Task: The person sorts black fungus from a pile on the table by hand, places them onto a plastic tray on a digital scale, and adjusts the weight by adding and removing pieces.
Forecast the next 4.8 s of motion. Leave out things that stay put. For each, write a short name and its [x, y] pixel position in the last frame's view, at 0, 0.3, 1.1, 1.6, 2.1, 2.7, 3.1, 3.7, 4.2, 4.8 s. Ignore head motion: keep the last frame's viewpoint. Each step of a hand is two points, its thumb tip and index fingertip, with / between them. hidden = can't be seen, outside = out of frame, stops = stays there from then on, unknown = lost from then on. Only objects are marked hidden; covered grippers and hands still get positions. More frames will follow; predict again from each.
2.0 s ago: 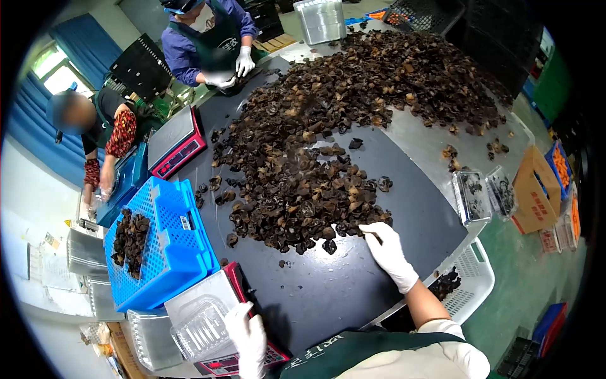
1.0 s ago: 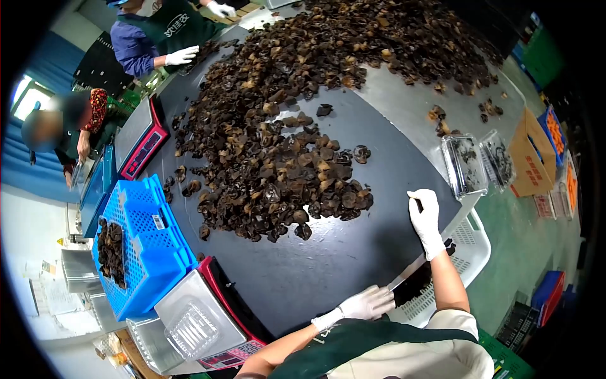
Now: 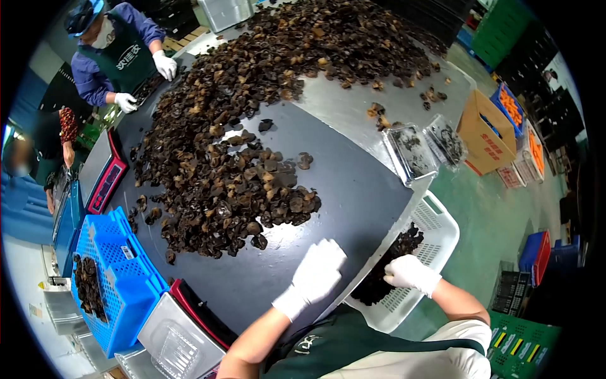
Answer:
handful of black fungus: hidden hidden hidden hidden hidden [253, 257] [267, 290] [269, 291] [256, 295] [254, 294]
left hand: [337, 274]/[338, 252] [373, 286]/[379, 272] [356, 331]/[368, 316] [368, 330]/[382, 317] [248, 300]/[243, 290] [244, 276]/[227, 261] [252, 316]/[239, 307] [287, 339]/[276, 333] [232, 304]/[220, 292] [292, 314]/[288, 294]
right hand: [386, 278]/[392, 276] [387, 272]/[385, 267] [404, 252]/[426, 232] [359, 263]/[363, 234] [301, 192]/[299, 178] [264, 295]/[251, 287] [300, 319]/[287, 311] [293, 259]/[286, 257] [274, 262]/[275, 258] [343, 266]/[338, 261]

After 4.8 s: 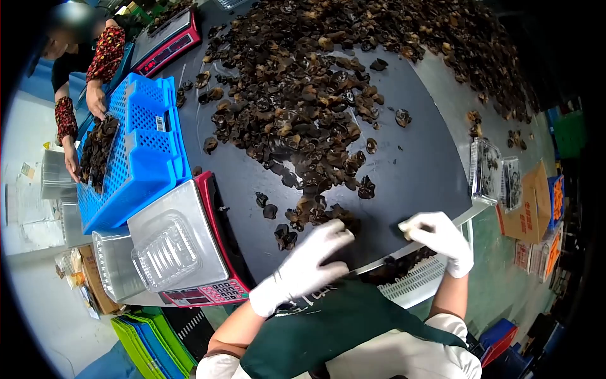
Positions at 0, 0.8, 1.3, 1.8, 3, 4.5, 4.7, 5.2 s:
handful of black fungus: [308, 223] [302, 236] [311, 232] [319, 225] [307, 226] [308, 253] [303, 250] [303, 250]
left hand: [338, 263]/[348, 239] [271, 256]/[264, 236] [290, 251]/[289, 236] [308, 247]/[307, 241] [285, 191]/[285, 170] [305, 246]/[309, 243] [268, 218]/[273, 211] [269, 200]/[266, 185]
right hand: [408, 235]/[403, 228] [314, 249]/[310, 239] [372, 263]/[370, 250] [376, 220]/[374, 210] [319, 259]/[312, 245] [325, 265]/[314, 254] [339, 174]/[332, 168] [340, 230]/[335, 220]

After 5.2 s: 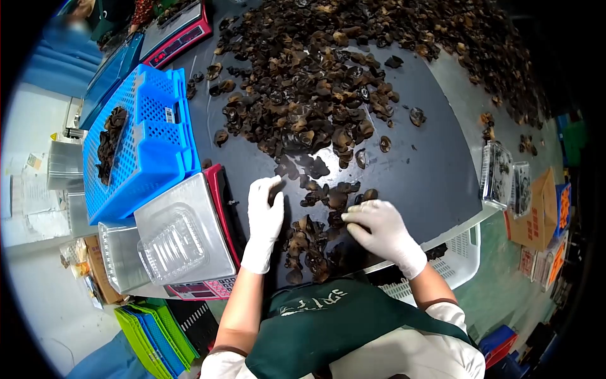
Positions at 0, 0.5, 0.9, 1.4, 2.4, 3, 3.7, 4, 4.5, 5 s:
handful of black fungus: [311, 246] [306, 258] [313, 248] [313, 237] [313, 234] [311, 234] [317, 241] [299, 237] [311, 237] [311, 237]
left hand: [280, 195]/[277, 180] [272, 187]/[269, 174] [281, 178]/[281, 167] [299, 253]/[300, 248] [294, 199]/[294, 193] [290, 188]/[289, 177] [286, 223]/[288, 208] [273, 228]/[260, 206] [274, 244]/[256, 223] [277, 218]/[255, 199]
right hand: [351, 229]/[347, 218] [297, 230]/[299, 229] [372, 258]/[362, 253] [326, 267]/[318, 263] [334, 216]/[333, 209] [347, 219]/[343, 208] [312, 186]/[310, 170] [303, 221]/[304, 210] [358, 191]/[357, 189] [383, 273]/[390, 229]

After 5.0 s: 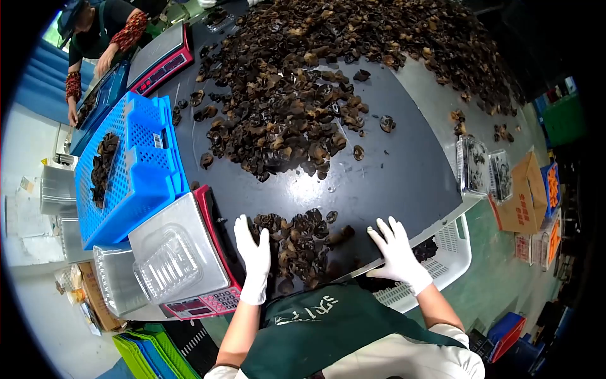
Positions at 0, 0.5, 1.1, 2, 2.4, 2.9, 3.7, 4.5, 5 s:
clear plastic tray: [169, 264] [169, 264] [169, 264] [165, 269] [178, 262] stops
handful of black fungus: [298, 246] [291, 259] [196, 269] [165, 266] [174, 263] [174, 263] [170, 267] [180, 259] [181, 259]
small clump of black fungus: hidden hidden [266, 222] [266, 222] [265, 226] [265, 208] [139, 265] hidden hidden
left hand: [264, 231]/[242, 215] [305, 290]/[284, 252] [201, 273]/[182, 253] [177, 283]/[146, 258] [179, 291]/[137, 270] [291, 280]/[294, 273] [148, 295]/[134, 280] [152, 288]/[141, 277] [140, 306]/[129, 297]
right hand: [370, 273]/[371, 230] [304, 280]/[286, 246] [206, 278]/[172, 259] [181, 283]/[154, 252] [248, 226]/[241, 200] [263, 206]/[262, 198] [157, 267]/[144, 245] [186, 243]/[172, 232] [235, 204]/[229, 195]

